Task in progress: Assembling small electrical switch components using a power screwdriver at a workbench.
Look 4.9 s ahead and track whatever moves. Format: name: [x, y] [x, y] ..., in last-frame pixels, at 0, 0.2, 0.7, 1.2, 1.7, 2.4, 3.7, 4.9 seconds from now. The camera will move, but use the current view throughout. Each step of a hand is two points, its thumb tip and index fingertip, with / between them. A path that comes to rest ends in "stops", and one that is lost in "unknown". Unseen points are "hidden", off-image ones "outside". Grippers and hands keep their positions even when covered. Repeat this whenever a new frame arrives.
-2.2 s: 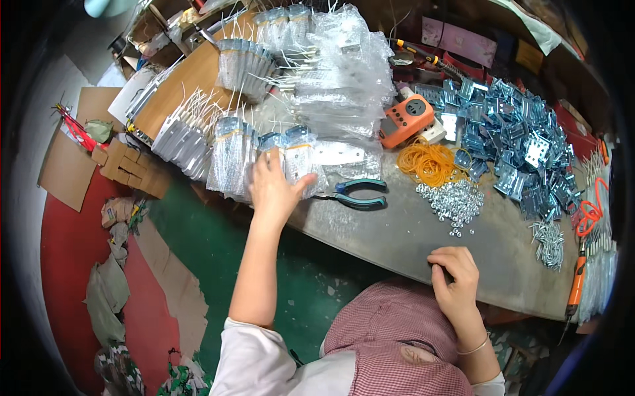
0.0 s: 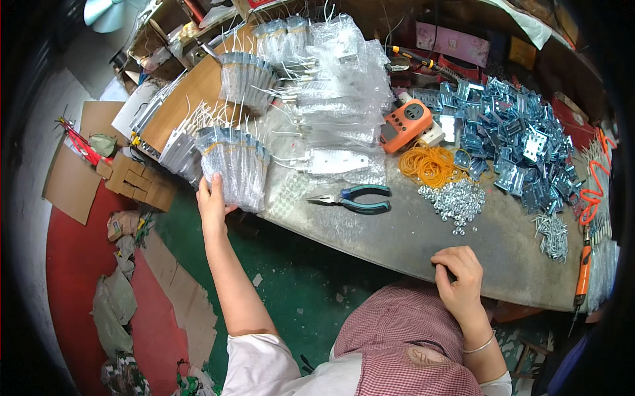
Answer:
bubble-wrapped metal component with white wires: [339, 160] [339, 160] [339, 160] [339, 160] [339, 160] [343, 164] [517, 263] [501, 292]
left hand: [216, 173]/[213, 173] [232, 175]/[209, 168] [237, 164]/[204, 154] [241, 177]/[197, 158] [249, 194]/[207, 184] [320, 184]/[314, 151] [503, 265]/[509, 218] [496, 263]/[503, 282]

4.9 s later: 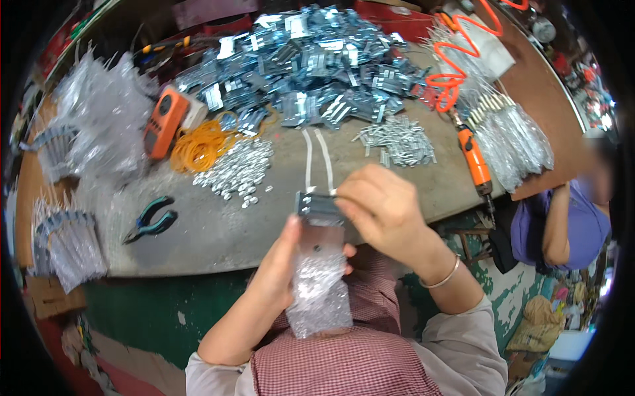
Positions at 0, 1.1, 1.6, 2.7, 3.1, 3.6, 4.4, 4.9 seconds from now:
bubble-wrapped metal component with white wires: [319, 255] [302, 254] [312, 256] [318, 260] [334, 221] [332, 220] [328, 221] [325, 230]
blue-silver metal bracket: [319, 208] [296, 206] [305, 208] [311, 208] [336, 179] [330, 176] [325, 177] [322, 190]
blue-silver metal bracket: hidden hidden hidden hidden hidden [261, 127] [313, 181] [313, 192]
left hand: [302, 221]/[339, 229] [273, 216]/[316, 225] [286, 221]/[325, 227] [325, 242]/[330, 225] [288, 163]/[287, 152] [259, 139]/[251, 115] [302, 181]/[294, 164] [323, 242]/[309, 204]
right hand: [344, 203]/[346, 194] [378, 160]/[378, 157] [351, 226]/[343, 224] [318, 248]/[312, 224] [327, 237]/[344, 175] [325, 245]/[340, 176] [324, 251]/[336, 178] [319, 274]/[336, 193]

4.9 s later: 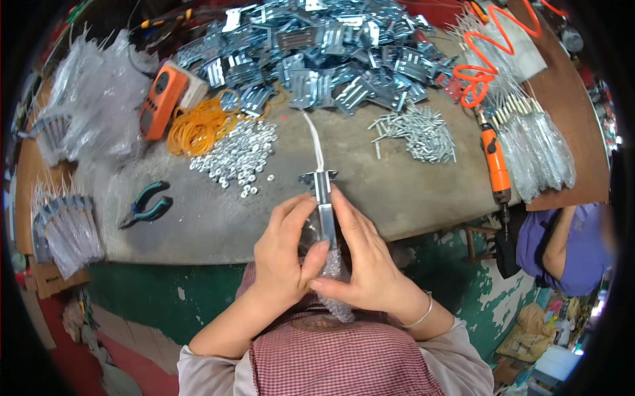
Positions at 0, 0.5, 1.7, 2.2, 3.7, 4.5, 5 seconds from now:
orange power screwdriver: [495, 163] [491, 159] [419, 181] stops
left hand: [325, 243]/[311, 201] [321, 253]/[301, 207] [329, 258]/[305, 207] [333, 257]/[311, 205] [239, 199]/[237, 194] [250, 199]/[244, 194] [252, 194]/[248, 191]
right hand: [318, 278]/[343, 190] [489, 176]/[503, 154] [443, 168]/[428, 152] [446, 169]/[430, 155] [441, 168]/[425, 148] [442, 167]/[426, 148] unknown

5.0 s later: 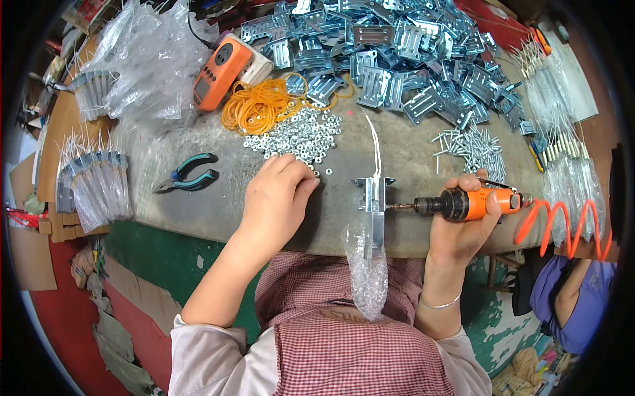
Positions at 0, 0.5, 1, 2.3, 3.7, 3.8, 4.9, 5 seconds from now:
left hand: [309, 181]/[307, 178] [303, 170]/[303, 165] [285, 162]/[284, 156] [292, 179]/[297, 171] [288, 174]/[289, 168] [287, 175]/[287, 169] [332, 208]/[332, 201] [348, 209]/[347, 203]

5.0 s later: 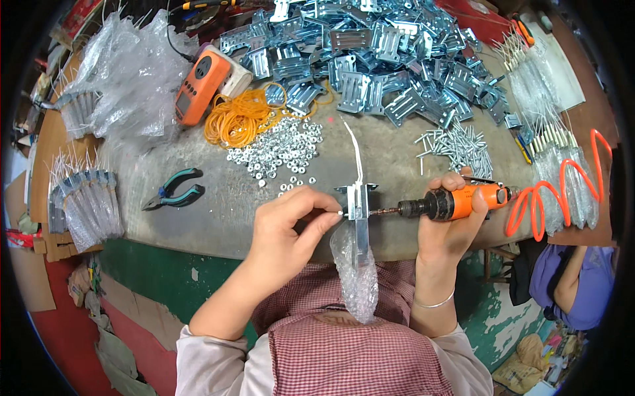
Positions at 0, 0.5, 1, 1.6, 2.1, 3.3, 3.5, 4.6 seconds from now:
orange power screwdriver: [456, 203] [456, 206] [456, 209] [458, 211] [460, 210] [463, 218] [463, 217] [453, 214]
small silver nut: [340, 213] [345, 217] [349, 219] [347, 223] [350, 224] hidden hidden hidden
left hand: [333, 217]/[331, 211] [342, 220]/[340, 210] [341, 222]/[343, 211] [341, 225]/[340, 217] [346, 228]/[344, 221] [351, 229]/[350, 228] [349, 229]/[348, 227] [358, 264]/[340, 218]
right hand: [481, 192]/[469, 171] [482, 198]/[469, 176] [482, 200]/[471, 180] [486, 202]/[474, 183] [487, 202]/[475, 178] [492, 209]/[482, 185] [494, 212]/[485, 184] [477, 202]/[468, 184]

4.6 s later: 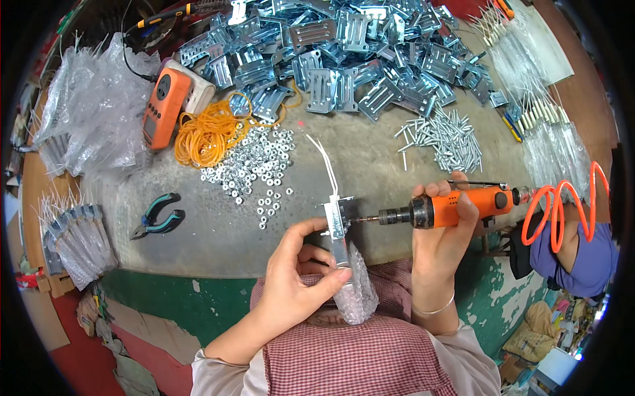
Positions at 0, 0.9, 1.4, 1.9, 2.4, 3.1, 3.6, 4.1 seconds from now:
bubble-wrapped metal component with white wires: [345, 259] [351, 280] [354, 275] [365, 269] [365, 270] [349, 275] [343, 278] [341, 278]
blue-silver metal bracket: [343, 215] [352, 244] [353, 236] [368, 227] [367, 228] [349, 241] [343, 246] [342, 247]
blue-silver metal bracket: [331, 219] [341, 247] [341, 239] [350, 229] [350, 230] [337, 244] [331, 250] [330, 251]
orange power screwdriver: [443, 209] [449, 221] [449, 215] [452, 211] [452, 212] [447, 216] stops
left hand: [348, 272]/[324, 225] [346, 296]/[330, 250] [259, 231]/[257, 225] [330, 249]/[326, 242] [327, 259]/[331, 248] [322, 256]/[319, 253] [319, 262]/[321, 254] [319, 264]/[320, 254]

